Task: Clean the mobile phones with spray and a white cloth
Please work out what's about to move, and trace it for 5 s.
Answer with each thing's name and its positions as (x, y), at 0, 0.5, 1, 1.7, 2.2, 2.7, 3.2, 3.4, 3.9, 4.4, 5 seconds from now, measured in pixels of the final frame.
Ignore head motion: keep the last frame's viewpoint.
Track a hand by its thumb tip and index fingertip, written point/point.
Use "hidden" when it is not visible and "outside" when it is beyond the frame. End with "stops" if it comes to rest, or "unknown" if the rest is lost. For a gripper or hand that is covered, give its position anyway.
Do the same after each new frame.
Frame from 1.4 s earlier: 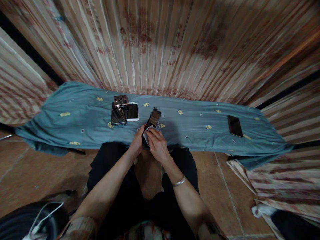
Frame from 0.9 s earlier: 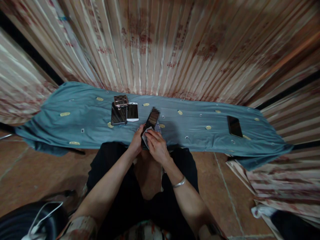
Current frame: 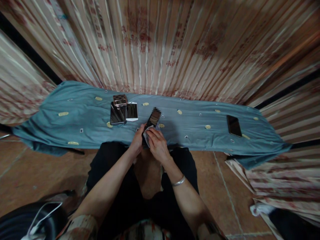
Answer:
black flip phone: (152, 123) (149, 123) (148, 122) (147, 122) (145, 124) (143, 125) (142, 124) (143, 124) (148, 125) (151, 126) (155, 130)
small white cloth: (147, 131) (145, 134) (144, 135) (143, 136) (145, 135) (146, 135) (147, 134) (148, 136) (152, 133) (155, 129) (166, 122)
left hand: (145, 123)/(150, 124) (142, 122)/(148, 124) (141, 121)/(146, 124) (140, 121)/(146, 124) (137, 120)/(145, 126) (135, 124)/(146, 126) (135, 123)/(145, 123) (137, 124)/(145, 124) (144, 124)/(146, 123) (147, 125)/(150, 124) (152, 130)/(154, 126)
right hand: (150, 137)/(144, 131) (146, 139)/(140, 134) (144, 141)/(138, 136) (143, 142)/(137, 137) (144, 140)/(139, 136) (145, 140)/(141, 136) (147, 139)/(143, 134) (150, 137)/(145, 134) (154, 134)/(149, 129) (156, 131)/(154, 124) (161, 122)/(165, 116)

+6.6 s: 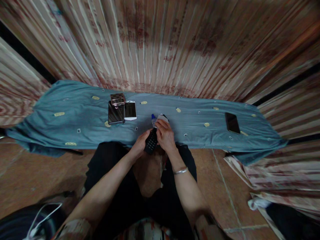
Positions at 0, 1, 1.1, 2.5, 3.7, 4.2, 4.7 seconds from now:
black flip phone: (154, 136) (150, 128) (149, 128) (148, 126) (152, 125) (151, 123) (145, 124)
small white cloth: (161, 120) (157, 124) (157, 125) (154, 128) (150, 126) (147, 128) (143, 132)
left hand: (151, 130)/(155, 130) (145, 125)/(150, 126) (144, 125)/(149, 125) (141, 122)/(149, 124) (143, 124)/(150, 127) (142, 122)/(149, 126) (137, 121)/(146, 126)
right hand: (158, 129)/(152, 123) (155, 133)/(149, 127) (155, 133)/(149, 127) (154, 135)/(147, 130) (150, 137)/(142, 131) (147, 139)/(139, 134) (145, 143)/(136, 140)

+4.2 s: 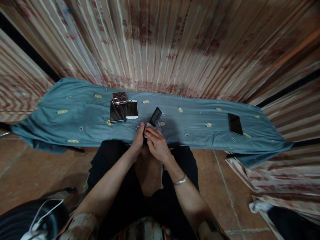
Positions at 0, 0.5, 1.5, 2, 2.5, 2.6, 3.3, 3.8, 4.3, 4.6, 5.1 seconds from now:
black flip phone: (153, 123) (146, 123) (142, 123) (148, 124) (147, 123) (148, 123) (151, 123) (151, 125) (150, 126) (148, 123) (146, 121)
small white cloth: (149, 127) (144, 131) (147, 131) (152, 126) (148, 129) (150, 127) (151, 124) (151, 123) (151, 123) (146, 122) (144, 122)
left hand: (144, 121)/(150, 125) (139, 120)/(148, 125) (135, 122)/(144, 122) (142, 123)/(148, 124) (141, 122)/(146, 124) (142, 122)/(147, 124) (145, 122)/(149, 124) (146, 123)/(148, 126) (144, 124)/(147, 126) (141, 122)/(145, 125) (138, 121)/(142, 124)
right hand: (148, 138)/(140, 133) (147, 142)/(137, 139) (152, 139)/(145, 140) (157, 134)/(150, 133) (151, 138)/(143, 136) (151, 138)/(143, 134) (151, 136)/(144, 129) (151, 134)/(143, 129) (150, 134)/(143, 128) (146, 135)/(138, 129) (142, 134)/(135, 128)

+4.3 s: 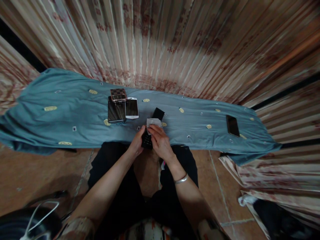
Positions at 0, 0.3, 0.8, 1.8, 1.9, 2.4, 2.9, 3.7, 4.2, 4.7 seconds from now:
black flip phone: (152, 127) (150, 123) (147, 121) stops
small white cloth: (154, 123) (149, 123) (145, 123) (145, 124) (146, 124) (146, 125) stops
left hand: (146, 124)/(149, 126) (142, 123)/(146, 125) (139, 121)/(143, 125) (140, 120)/(144, 125) (140, 120)/(144, 125) (140, 120)/(145, 124) (139, 120)/(145, 123) (137, 121)/(144, 123) (137, 120)/(145, 123) (134, 118)/(145, 123)
right hand: (153, 136)/(144, 129) (148, 136)/(139, 130) (144, 135)/(136, 129) (144, 136)/(136, 131) (145, 136)/(136, 131) (147, 137)/(139, 132) (147, 138)/(138, 135) (146, 139)/(138, 136) (147, 140)/(139, 140) (145, 140)/(137, 136)

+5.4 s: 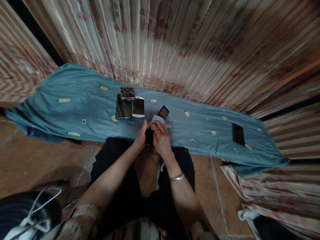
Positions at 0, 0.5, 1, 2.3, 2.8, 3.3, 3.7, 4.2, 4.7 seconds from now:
small white cloth: (157, 121) (155, 123) (153, 124) (151, 128) (158, 123) (160, 122) stops
right hand: (155, 132)/(149, 124) (153, 135)/(146, 128) (152, 136)/(143, 131) (155, 138)/(146, 137) (161, 133)/(154, 127) (162, 132)/(155, 125) (163, 131)/(157, 124) (163, 131)/(156, 124) (160, 132)/(153, 124)

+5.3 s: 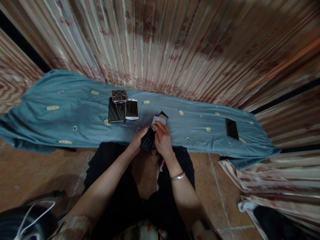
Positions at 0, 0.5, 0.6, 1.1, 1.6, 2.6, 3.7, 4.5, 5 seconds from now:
small white cloth: (158, 121) (159, 121) (160, 121) (159, 121) (160, 122) (161, 122) (163, 120) (167, 120) (166, 120)
right hand: (157, 132)/(150, 125) (158, 132)/(150, 126) (160, 132)/(152, 125) (159, 132)/(152, 126) (160, 132)/(153, 126) (160, 132)/(153, 126) (161, 131)/(154, 124) (165, 130)/(159, 122) (166, 130)/(159, 124)

